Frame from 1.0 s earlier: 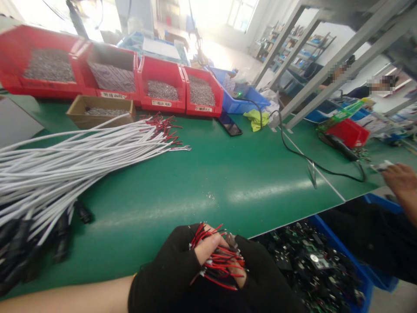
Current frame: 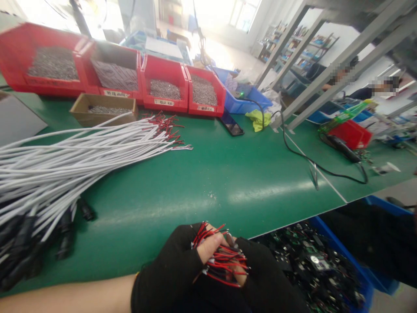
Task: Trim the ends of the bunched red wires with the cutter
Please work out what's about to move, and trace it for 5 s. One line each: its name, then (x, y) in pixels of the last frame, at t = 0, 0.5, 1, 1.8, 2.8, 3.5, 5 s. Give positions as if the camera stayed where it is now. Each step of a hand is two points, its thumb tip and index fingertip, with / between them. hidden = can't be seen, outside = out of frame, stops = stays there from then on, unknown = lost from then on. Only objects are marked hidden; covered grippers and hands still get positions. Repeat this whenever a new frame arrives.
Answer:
orange-handled wire cutter: (231, 243) (231, 242) (231, 241) (233, 241) (250, 228) (257, 229) (255, 226)
left hand: (228, 235)/(227, 258) (228, 235)/(227, 260) (228, 233)/(230, 258) (228, 234)/(226, 260) (228, 238)/(222, 259) (231, 242)/(222, 267) (232, 239)/(221, 268)
right hand: (222, 262)/(222, 247) (221, 262)/(222, 247) (220, 262)/(218, 248) (222, 261)/(220, 247) (229, 229)/(224, 235) (235, 227)/(230, 235) (228, 241)/(228, 242)

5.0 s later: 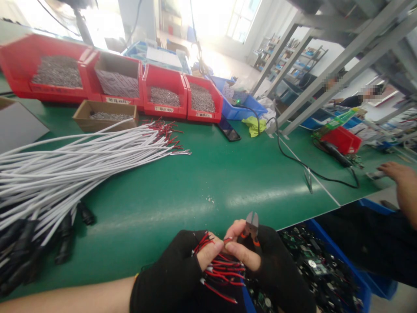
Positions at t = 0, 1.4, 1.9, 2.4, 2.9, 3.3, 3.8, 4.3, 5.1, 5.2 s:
bunch of red and black wires: (218, 264) (217, 261) (217, 260) (217, 259) (216, 255) (215, 253) (217, 258) stops
orange-handled wire cutter: (251, 229) (232, 248) (231, 247) (231, 246) (229, 241) (230, 237) (232, 242) stops
left hand: (229, 240)/(219, 270) (223, 235)/(214, 267) (224, 235)/(219, 267) (226, 236)/(223, 267) (225, 232)/(218, 266) (228, 227)/(218, 264) (224, 233)/(212, 271) stops
right hand: (226, 244)/(226, 244) (221, 265)/(217, 258) (221, 264)/(220, 251) (220, 264)/(220, 252) (218, 259)/(217, 252) (217, 255)/(217, 244) (223, 254)/(219, 248) (220, 260)/(219, 247) (228, 261)/(222, 245) (227, 260)/(219, 260)

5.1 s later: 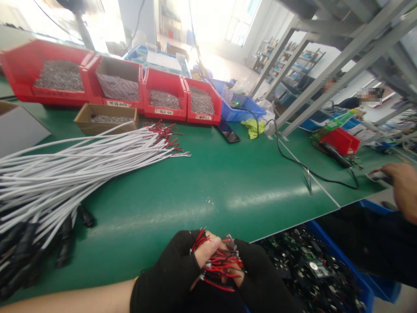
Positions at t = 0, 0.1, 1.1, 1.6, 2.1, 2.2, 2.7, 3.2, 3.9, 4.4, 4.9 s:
bunch of red and black wires: (216, 261) (216, 261) (211, 261) (212, 263) (213, 264) (213, 264) (217, 276) (214, 285) (221, 270) (218, 262) (218, 264)
orange-handled wire cutter: (231, 245) (231, 245) (240, 229) (242, 242) (245, 258) (246, 262) (242, 239) (222, 240) (244, 224) (238, 243) (230, 252)
left hand: (226, 238)/(220, 268) (225, 237)/(219, 270) (221, 236)/(213, 262) unknown
right hand: (229, 263)/(222, 247) (228, 262)/(220, 263) (227, 232)/(224, 232) unknown

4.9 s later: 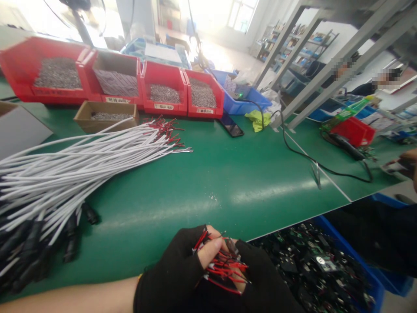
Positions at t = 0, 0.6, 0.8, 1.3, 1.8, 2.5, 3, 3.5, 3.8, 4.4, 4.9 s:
orange-handled wire cutter: (233, 248) (233, 248) (233, 247) (232, 246) (234, 243) (236, 243) (236, 244) (236, 244) (236, 244) (235, 243) (246, 231)
left hand: (227, 237)/(221, 259) (227, 237)/(221, 260) (227, 238)/(220, 260) (226, 236)/(219, 259) (227, 235)/(225, 256) (231, 240)/(230, 260) (229, 240)/(229, 261) (229, 241)/(228, 261) (230, 238)/(228, 259) (231, 240)/(229, 260) (228, 235)/(230, 254)
right hand: (230, 262)/(223, 261) (410, 162)/(395, 172) (353, 176)/(343, 191) (223, 262)/(221, 248) (223, 262)/(221, 245) (235, 261)/(228, 237) (225, 256)/(219, 253) (225, 256)/(219, 260) (226, 259)/(222, 246) (228, 253)/(221, 251) (226, 233)/(227, 240)

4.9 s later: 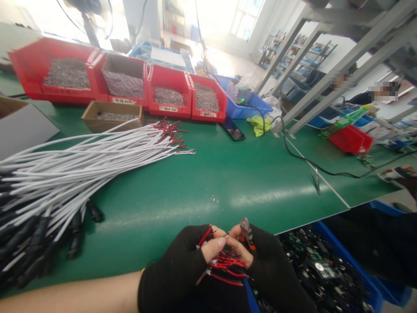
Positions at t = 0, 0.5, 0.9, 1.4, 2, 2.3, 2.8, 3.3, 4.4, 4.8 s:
bunch of red and black wires: (223, 259) (223, 261) (222, 260) (222, 262) (222, 261) (222, 261) (216, 256) (217, 257) (225, 271) (226, 266)
orange-handled wire cutter: (248, 233) (256, 228) (243, 240) (239, 247) (238, 247) (238, 246) (240, 233) (241, 253) (246, 225) (258, 226)
right hand: (228, 235)/(228, 242) (235, 230)/(232, 233) (236, 248)/(232, 237) (238, 262)/(231, 239) (228, 252)/(219, 250) (227, 247)/(221, 260) (228, 242)/(224, 239) (225, 254)/(219, 259) (225, 233)/(224, 237) (234, 231)/(232, 233)

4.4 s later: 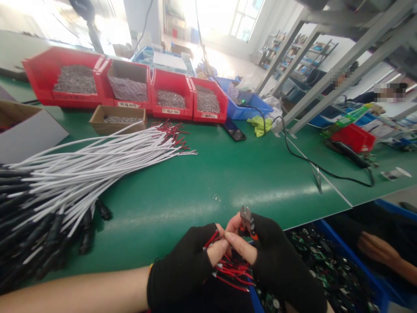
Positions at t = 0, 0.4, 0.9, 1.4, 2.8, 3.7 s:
bunch of red and black wires: (228, 265) (229, 261) (228, 263) (226, 258) stops
orange-handled wire cutter: (248, 222) (259, 223) (257, 224) (259, 226) (237, 248) (236, 246)
left hand: (234, 240)/(225, 254) (231, 237)/(226, 259) (234, 236)/(222, 267) (232, 233)/(224, 263) (235, 237)/(222, 263) (234, 237)/(220, 264)
right hand: (228, 230)/(227, 234) (236, 227)/(234, 231) (235, 231)/(232, 234) (236, 230)/(232, 235) (226, 265)/(222, 248) (225, 265)/(222, 250)

